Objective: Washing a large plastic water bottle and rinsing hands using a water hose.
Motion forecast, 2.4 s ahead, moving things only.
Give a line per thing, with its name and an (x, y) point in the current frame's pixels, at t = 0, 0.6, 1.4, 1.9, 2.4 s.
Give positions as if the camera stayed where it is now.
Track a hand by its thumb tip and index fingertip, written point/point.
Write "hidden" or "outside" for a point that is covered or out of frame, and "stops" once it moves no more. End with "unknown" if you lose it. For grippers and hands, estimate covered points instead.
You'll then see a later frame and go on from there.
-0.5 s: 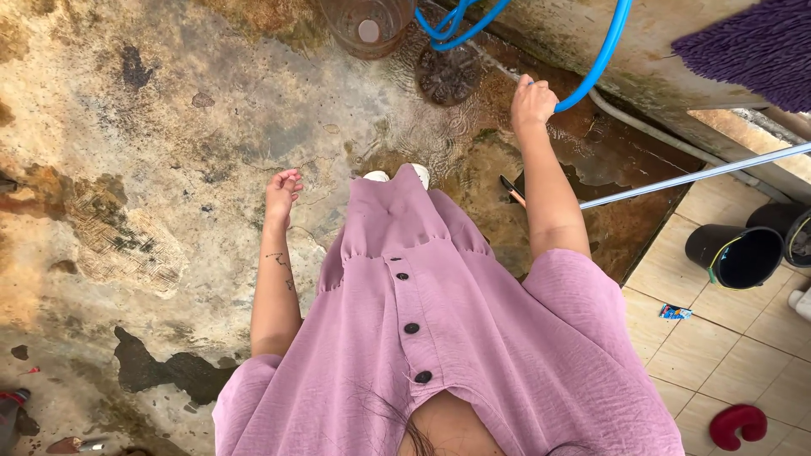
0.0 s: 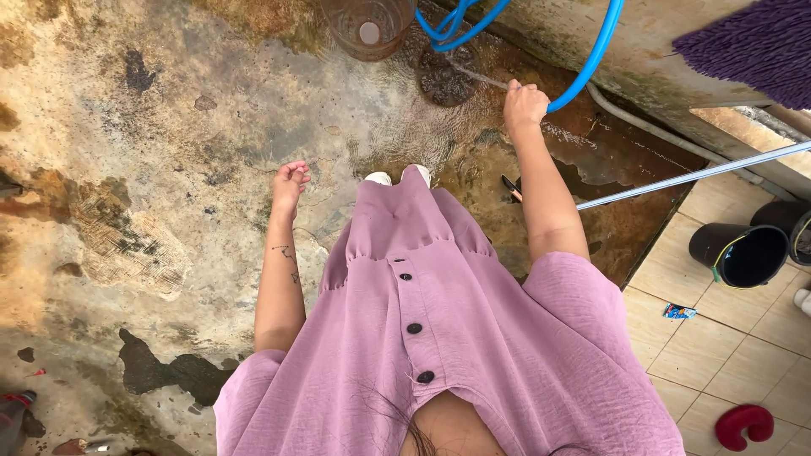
right hand: (517, 101)/(521, 87) (514, 96)/(515, 85) (511, 103)/(513, 95) (519, 109)/(522, 103) (520, 106)/(523, 104)

